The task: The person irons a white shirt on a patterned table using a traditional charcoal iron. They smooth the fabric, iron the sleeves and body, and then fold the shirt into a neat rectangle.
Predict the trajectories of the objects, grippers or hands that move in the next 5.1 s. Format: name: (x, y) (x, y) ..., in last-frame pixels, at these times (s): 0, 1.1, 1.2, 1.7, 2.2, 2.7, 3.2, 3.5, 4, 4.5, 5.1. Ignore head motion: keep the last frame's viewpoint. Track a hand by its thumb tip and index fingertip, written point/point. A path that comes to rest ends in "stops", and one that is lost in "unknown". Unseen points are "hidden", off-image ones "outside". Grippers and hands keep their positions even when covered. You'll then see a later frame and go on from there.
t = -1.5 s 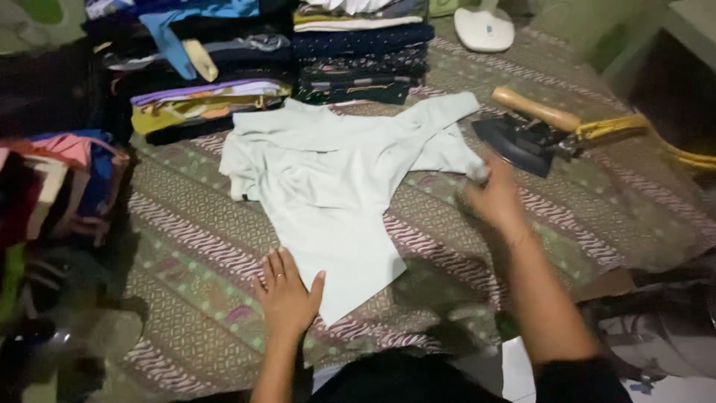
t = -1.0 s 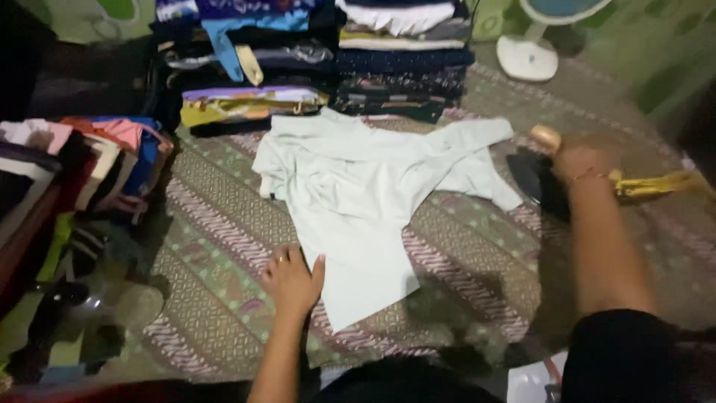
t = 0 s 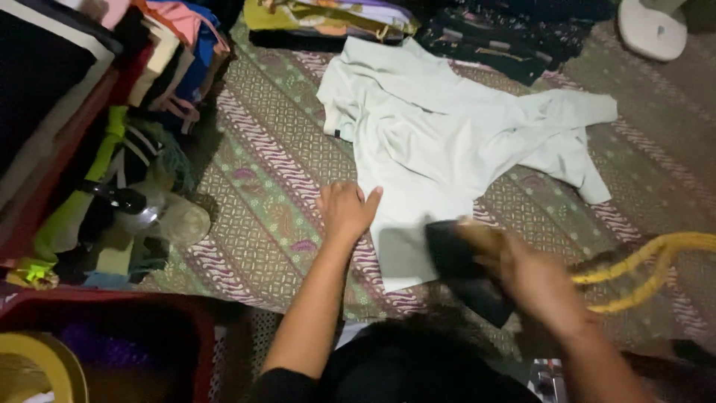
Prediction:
black iron with wooden handle: (479, 269) (437, 264) (429, 256) (393, 205) (423, 261) (451, 256) (480, 293) (477, 308) (575, 250) outside outside
white shirt: (436, 140) (446, 147) (442, 146) (458, 146) (452, 144) (458, 153) (453, 150) (453, 150) (453, 150) (453, 150) (452, 175)
left hand: (379, 190)/(361, 207) (376, 254)/(364, 231) (377, 254)/(364, 234) (381, 269)/(364, 254) (376, 292)/(358, 280) (374, 294)/(361, 286) (316, 260)/(305, 252) (317, 234)/(308, 226) (365, 259)/(382, 243) (364, 244)/(368, 237) (262, 250)/(265, 237)
right hand: (501, 259)/(508, 235) (435, 256)/(442, 247) (426, 246)/(435, 235) (381, 161)/(383, 158) (385, 207)/(399, 217) (439, 218)/(426, 202) (428, 271)/(432, 267) (416, 284)/(400, 273) (564, 238)/(566, 225) (704, 187)/(710, 189) (568, 254)/(573, 231)

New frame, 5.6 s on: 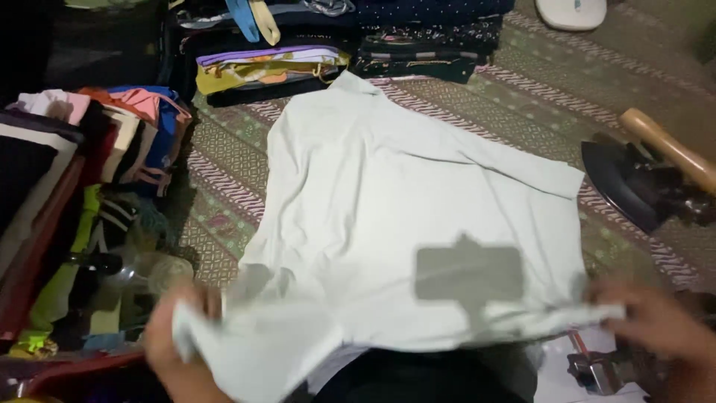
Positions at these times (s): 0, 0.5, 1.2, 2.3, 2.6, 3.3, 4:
white shirt: (397, 224) (407, 193) (410, 216) (411, 213) (359, 6) (385, 158) (395, 182)
left hand: (186, 308)/(198, 317) (278, 229)/(252, 223) (254, 280)/(245, 280) (222, 137)/(225, 140) outside (222, 240)/(215, 233) (226, 287)/(215, 278)
right hand: (607, 328)/(593, 316) (562, 230)/(594, 209) (616, 262)/(629, 271) (554, 117)/(552, 114) outside (573, 186)/(569, 183) (595, 210)/(588, 196)

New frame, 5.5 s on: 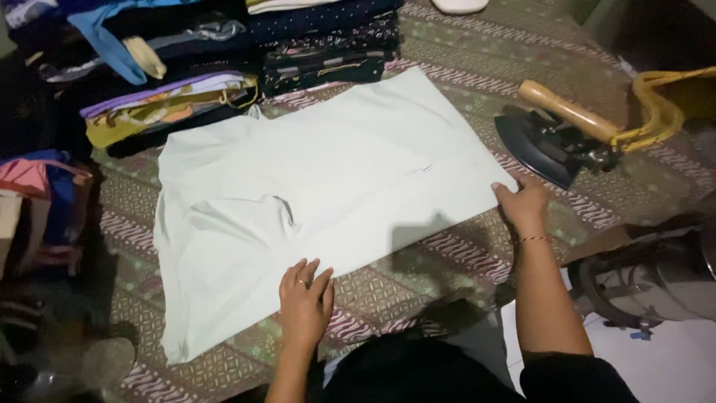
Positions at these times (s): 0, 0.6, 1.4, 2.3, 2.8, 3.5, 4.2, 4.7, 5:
black iron with wooden handle: (554, 139) (554, 139) (554, 139) (554, 139) (554, 139) (554, 139) (554, 139) (557, 160) (560, 176)
white shirt: (324, 196) (323, 198) (321, 202) (302, 208) stops
left hand: (330, 284)/(328, 269) (285, 300)/(271, 284) (189, 332)/(182, 336) (314, 273)/(300, 257) (365, 288)/(346, 251) (315, 226)/(314, 209) (343, 292)/(322, 259) (340, 294)/(317, 265) (338, 290)/(314, 262)
right hand: (496, 187)/(512, 177) (473, 177)/(476, 155) (511, 180)/(508, 178) (481, 171)/(479, 154) (453, 166)/(454, 153) (446, 182)/(453, 170) (506, 151)/(523, 122) (551, 117)/(588, 111) (574, 152)/(594, 143)

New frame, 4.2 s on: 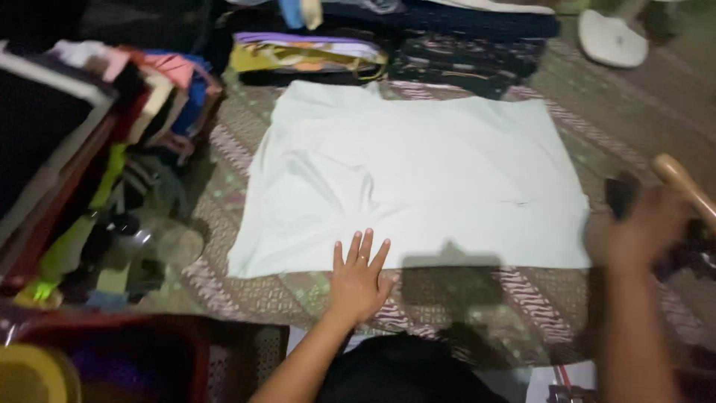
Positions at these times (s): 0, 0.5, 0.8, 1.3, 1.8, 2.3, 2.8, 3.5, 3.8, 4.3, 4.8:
black iron with wooden handle: (671, 215) (664, 241) (665, 258) (591, 263) (580, 199) (566, 252) (493, 225) (436, 226) (424, 227) stops
left hand: (393, 277)/(385, 239) (389, 278)/(378, 243) (389, 274)/(376, 239) (390, 277)/(375, 241) (388, 275)/(375, 240) (387, 277)/(375, 238) (385, 277)/(369, 238) (386, 271)/(365, 233) (381, 271)/(357, 235) (376, 271)/(350, 239) (378, 273)/(351, 240)
right hand: (611, 210)/(647, 187) (674, 196)/outside (688, 240)/outside (622, 258)/(642, 244) (602, 166)/(605, 157) (580, 246)/(584, 228) (504, 209)/(503, 197) (432, 206)/(425, 198) (422, 200)/(418, 194) (414, 190)/(418, 189) (418, 198)/(421, 195)

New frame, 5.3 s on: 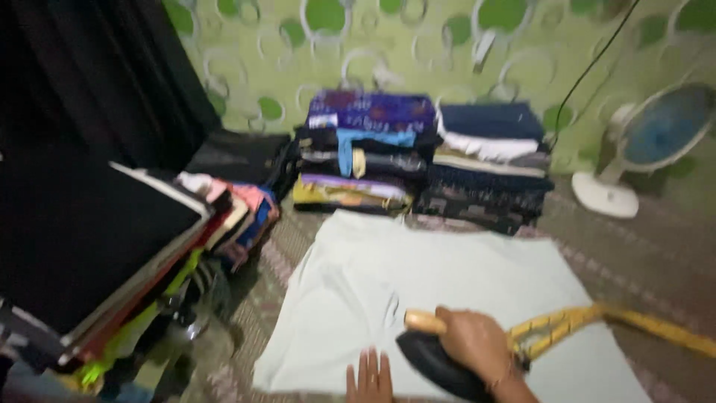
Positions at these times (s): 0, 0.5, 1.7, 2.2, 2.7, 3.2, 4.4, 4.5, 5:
black iron with wooden handle: (450, 355) (446, 373) (397, 382) (387, 386) (378, 384) (347, 398) (307, 396) (307, 391) outside
white shirt: (442, 308) (442, 308) (442, 308) (442, 308) (391, 313) (420, 310) (428, 319) stops
left hand: (385, 367)/(384, 354) (402, 386)/(383, 364) (305, 365)/(285, 351) (303, 357)/(291, 352) (285, 342)/(282, 342) (280, 346)/(279, 338) outside outside (314, 402)/(293, 379)
right hand: (445, 327)/(446, 324) (452, 357)/(440, 346) (407, 379)/(392, 373) (396, 387)/(390, 371) (385, 390)/(384, 372) (338, 393)/(344, 370) (296, 362)/(295, 356) (289, 359)/(290, 351) (404, 391)/(383, 373)

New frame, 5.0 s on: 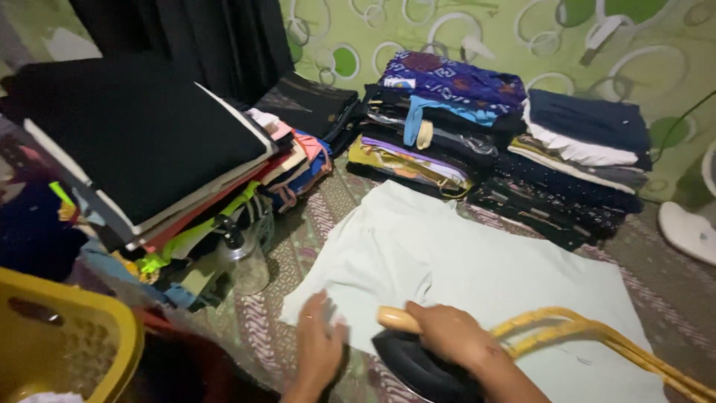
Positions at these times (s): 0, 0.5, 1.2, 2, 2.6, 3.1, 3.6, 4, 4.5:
black iron with wooden handle: (427, 356) (491, 323) (481, 316) (554, 362) outside (645, 377) (675, 399) outside (581, 372)
left hand: (342, 322)/(327, 298) (378, 332)/(360, 297) (378, 322)/(378, 305) (404, 324)/(391, 289) (448, 370)/(444, 324) (451, 352)/(440, 314) (443, 353)/(437, 313) (447, 351)/(438, 313) (447, 351)/(432, 312)
right hand: (429, 335)/(411, 316) (498, 300)/(497, 296) (480, 291)/(476, 287) (564, 338)/(563, 337) outside (665, 361)/(662, 353) outside/(715, 372) outside/(661, 392) (588, 352)/(584, 344)

